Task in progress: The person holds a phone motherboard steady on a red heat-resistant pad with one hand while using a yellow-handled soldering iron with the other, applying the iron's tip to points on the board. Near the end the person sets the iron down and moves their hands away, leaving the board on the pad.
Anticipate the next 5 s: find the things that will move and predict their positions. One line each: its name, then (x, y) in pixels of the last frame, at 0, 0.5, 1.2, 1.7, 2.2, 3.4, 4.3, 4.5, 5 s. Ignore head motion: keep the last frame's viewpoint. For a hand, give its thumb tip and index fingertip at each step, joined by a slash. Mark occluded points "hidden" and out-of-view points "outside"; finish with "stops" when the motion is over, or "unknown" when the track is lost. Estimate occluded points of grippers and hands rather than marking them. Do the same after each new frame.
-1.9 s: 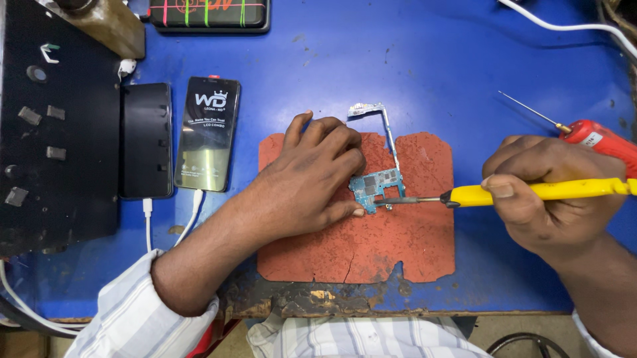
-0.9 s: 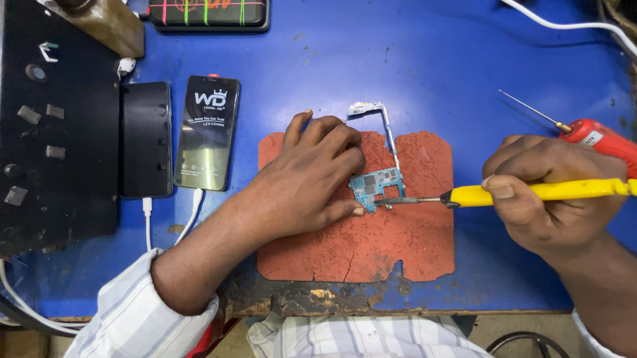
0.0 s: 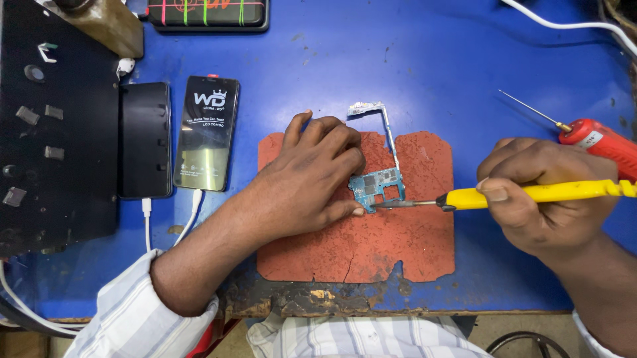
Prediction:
right hand: (493, 177)/(502, 183) (500, 170)/(508, 178) (498, 170)/(507, 176) (496, 169)/(506, 177) (496, 169)/(506, 179) (500, 167)/(509, 174) (499, 166)/(510, 176) stops

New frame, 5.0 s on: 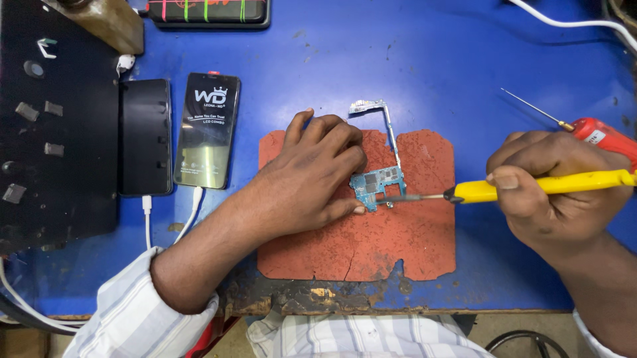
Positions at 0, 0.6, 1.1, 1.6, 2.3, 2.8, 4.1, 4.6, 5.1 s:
right hand: (502, 162)/(515, 176) (516, 155)/(525, 166) (509, 152)/(522, 163) (508, 154)/(518, 161) (507, 155)/(519, 162) (505, 155)/(517, 162) (493, 165)/(509, 168) (505, 158)/(517, 165) (504, 156)/(518, 163)

